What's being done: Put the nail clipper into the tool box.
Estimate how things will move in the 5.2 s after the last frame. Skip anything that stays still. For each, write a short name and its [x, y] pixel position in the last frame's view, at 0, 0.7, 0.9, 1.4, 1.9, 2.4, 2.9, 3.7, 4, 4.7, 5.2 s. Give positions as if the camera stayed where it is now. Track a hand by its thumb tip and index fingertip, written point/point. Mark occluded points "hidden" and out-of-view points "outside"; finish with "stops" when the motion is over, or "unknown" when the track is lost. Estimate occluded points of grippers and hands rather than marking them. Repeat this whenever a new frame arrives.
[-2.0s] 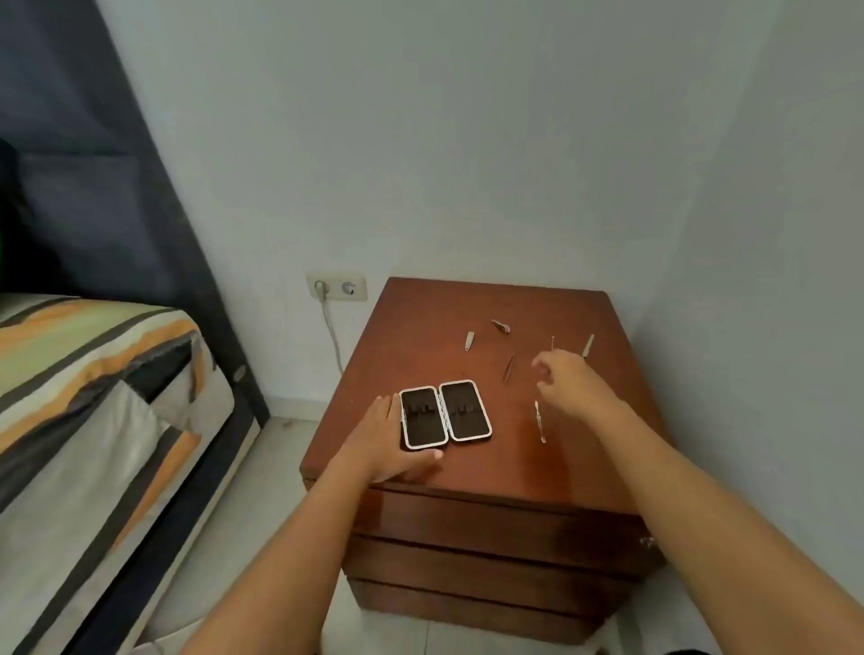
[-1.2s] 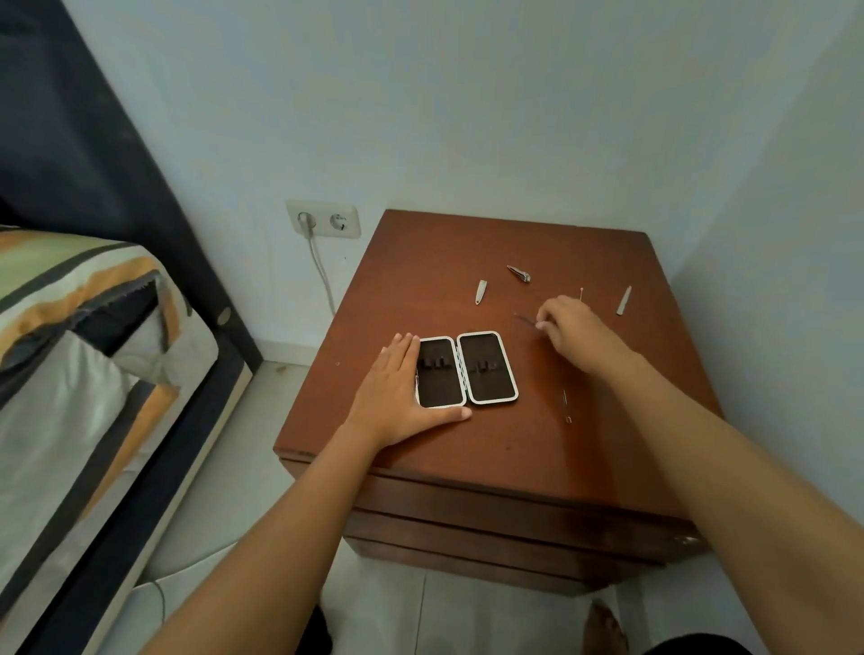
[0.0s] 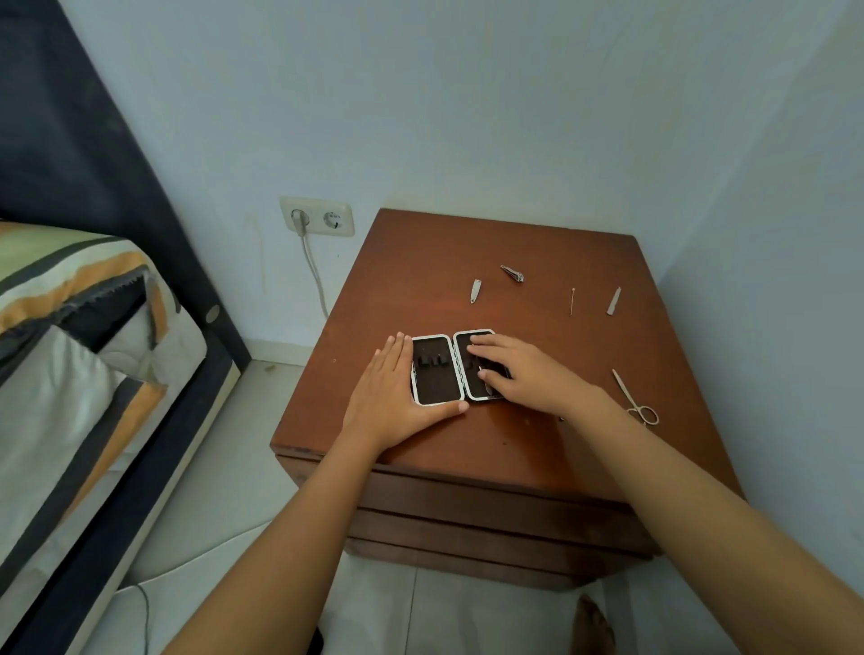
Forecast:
slim metal cuticle knife: [558, 389] [556, 376] [557, 388] [544, 385] [512, 386] [502, 382] [498, 366] stops
flat silver tweezers: [614, 301] [614, 301] [614, 301] [614, 301] [614, 301] [614, 301] [614, 301] [585, 324] [550, 361] [536, 373] [495, 378]
right hand: [481, 368]/[468, 343] [543, 370]/[541, 362] [552, 402]/[570, 406] [558, 395]/[560, 409] [526, 391]/[514, 395] [506, 400]/[507, 389] [506, 398]/[505, 372] [556, 360]/[574, 337] [549, 397]/[547, 379] [551, 382]/[550, 393] [507, 393]/[501, 389]

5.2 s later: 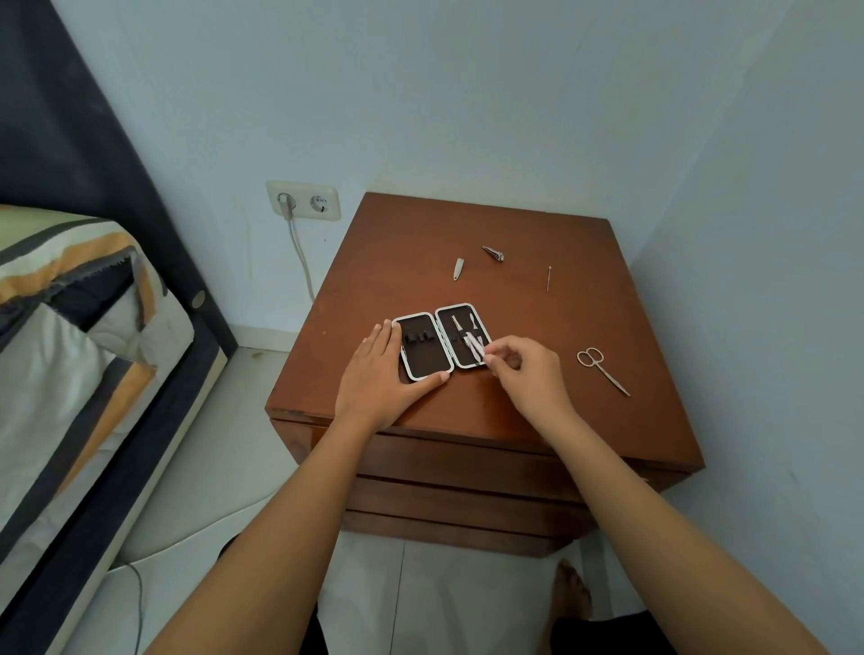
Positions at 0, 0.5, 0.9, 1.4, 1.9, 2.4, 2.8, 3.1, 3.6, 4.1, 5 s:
flat silver tweezers: [477, 346] [466, 352] [461, 354] [458, 350] [456, 341] stops
thin metal ear pick: [549, 277] [549, 277] [549, 277] [549, 277] [549, 277] [537, 286] [524, 349] [520, 355] [485, 350] [477, 343] [478, 345]
right hand: [488, 359]/[482, 355] [468, 362]/[465, 356] [470, 362]/[467, 356] [467, 364]/[465, 351] [515, 321]/[519, 304] [509, 316]/[530, 297] [533, 367]/[523, 357] [529, 355]/[529, 363] [495, 354]/[490, 360] [487, 340]/[482, 346] [481, 366]/[484, 350]

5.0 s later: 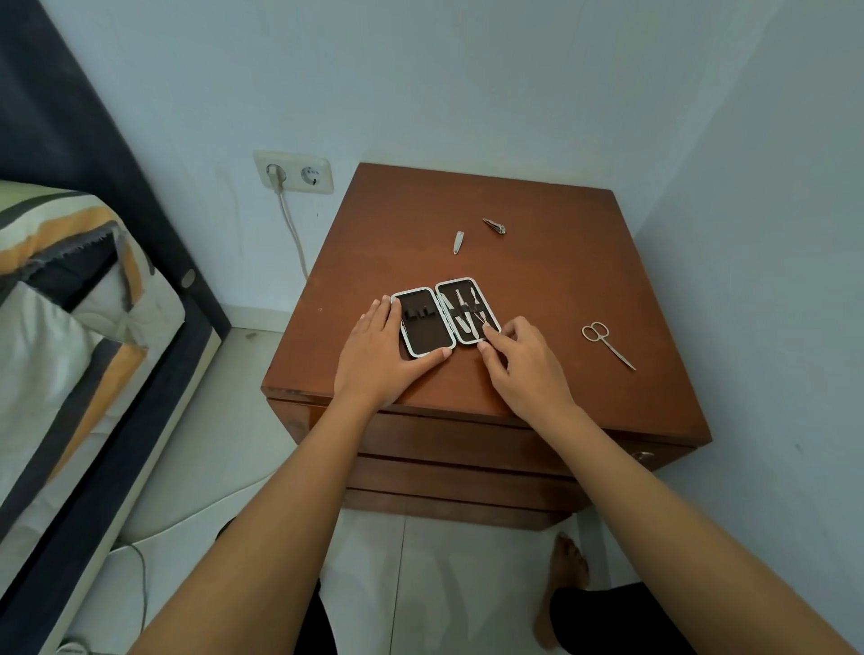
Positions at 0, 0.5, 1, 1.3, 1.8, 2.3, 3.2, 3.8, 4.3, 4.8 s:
small silver scissors: [606, 343] [606, 343] [606, 343] [606, 343] [593, 321] [562, 333] [561, 327] [447, 346] [437, 335] [432, 331]
right hand: [484, 342]/[486, 325] [482, 338]/[484, 321] [482, 339]/[484, 320] [528, 330]/[524, 314] [556, 334]/[556, 317] [562, 348]/[558, 342] [576, 333]/[572, 344] [465, 350]/[469, 367] [453, 335]/[453, 338] [450, 344]/[440, 332]

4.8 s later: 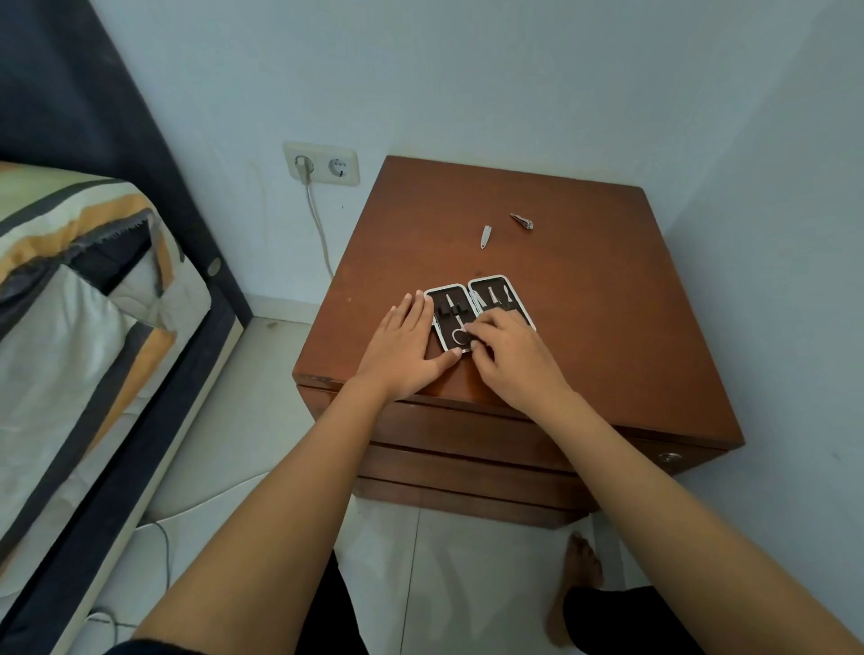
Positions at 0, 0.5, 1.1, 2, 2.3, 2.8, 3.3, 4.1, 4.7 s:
straight silver nail clipper: [486, 236] [485, 235] [458, 247] [443, 299] [447, 313] stops
slanted silver nail clipper: [522, 221] [522, 221] [522, 221] [522, 221] [522, 221] [516, 217] [525, 256] [464, 273] [461, 292]
right hand: [479, 338]/[468, 326] [484, 241]/[492, 225] [459, 246]/[449, 226] [435, 291]/[436, 285] [462, 275]/[455, 270] [512, 235]/[517, 216] [532, 266]/[523, 259] [464, 276]/[453, 277] [456, 296]/[444, 287]

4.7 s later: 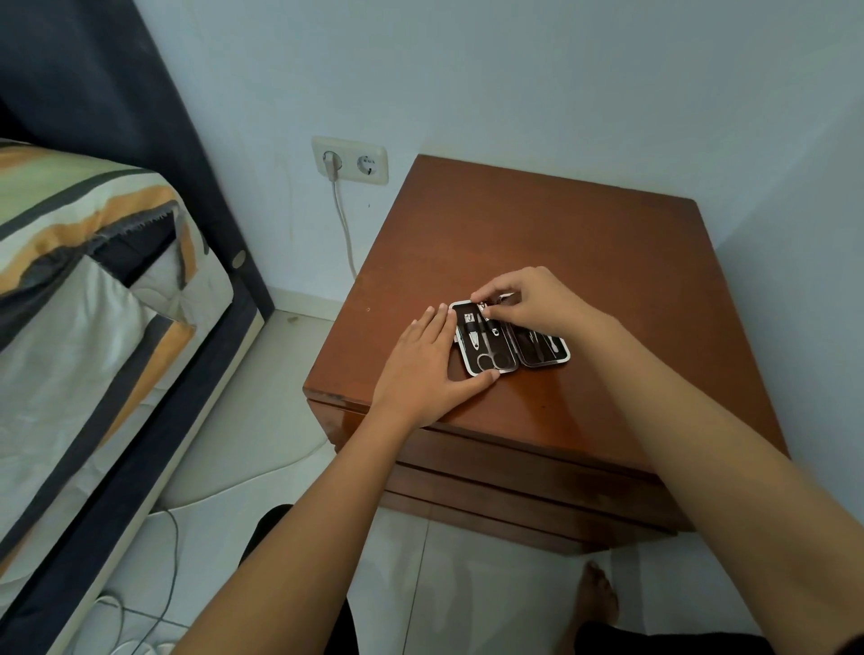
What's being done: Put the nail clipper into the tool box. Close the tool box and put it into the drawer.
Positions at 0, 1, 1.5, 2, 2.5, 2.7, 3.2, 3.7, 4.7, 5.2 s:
checkered manicure case: [508, 335] [508, 332] [531, 326] [529, 336] [531, 338] [531, 338] [531, 338] [531, 338] [522, 335] [501, 516]
slanted silver nail clipper: [490, 319] [522, 338] [522, 338] hidden hidden hidden hidden hidden hidden hidden
wooden drawer with lock: [516, 463] [516, 463] [516, 463] [516, 463] [516, 463] [516, 463] [509, 503] [499, 652] [518, 654] [518, 654]
left hand: [495, 367]/[452, 300] [493, 369]/[453, 298] [504, 363]/[486, 321] [509, 340]/[483, 317] [395, 350]/[386, 326] [285, 384]/[257, 367] [304, 440]/[309, 424] [238, 618]/[217, 573] [456, 370]/[435, 320] [455, 376]/[433, 327]
right hand: [483, 313]/[470, 302] [552, 320]/[555, 331] [553, 282]/[551, 284] [546, 350]/[542, 336] [672, 404]/[679, 384] [796, 504]/[828, 497] [787, 567]/[796, 551] outside [493, 353]/[501, 299] [469, 545]/[468, 463]

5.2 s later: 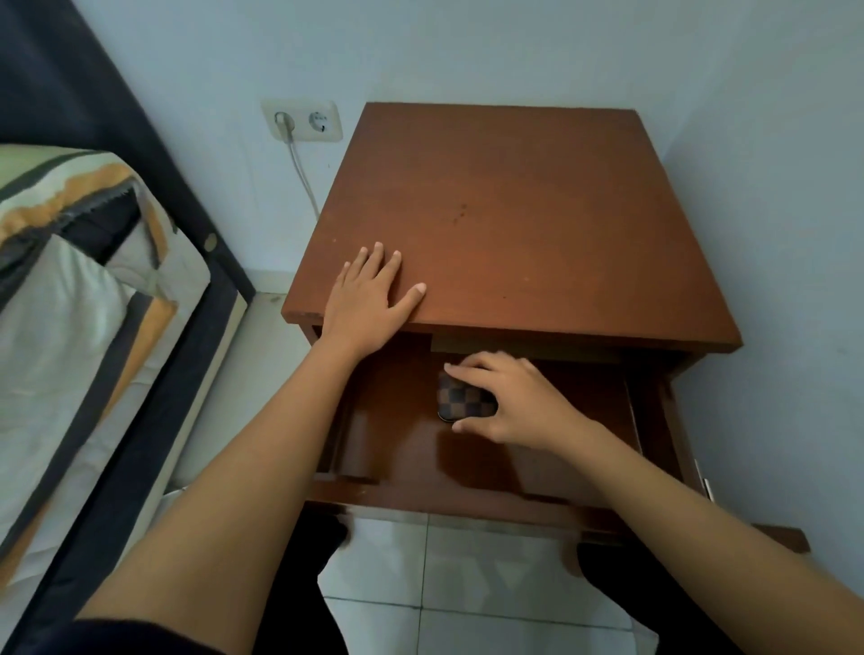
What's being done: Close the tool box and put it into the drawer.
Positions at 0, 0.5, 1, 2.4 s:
checkered manicure case: [478, 398] [494, 433] [515, 483] hidden
wooden drawer with lock: [506, 511] [506, 511] [494, 508] [496, 369]
left hand: [420, 283]/[396, 246] [417, 336]/[397, 299] [444, 523]/[450, 491] [452, 394]/[441, 333]
right hand: [450, 423]/[443, 358] [470, 427]/[474, 387] [539, 536]/[525, 513] [557, 411]/[545, 366]

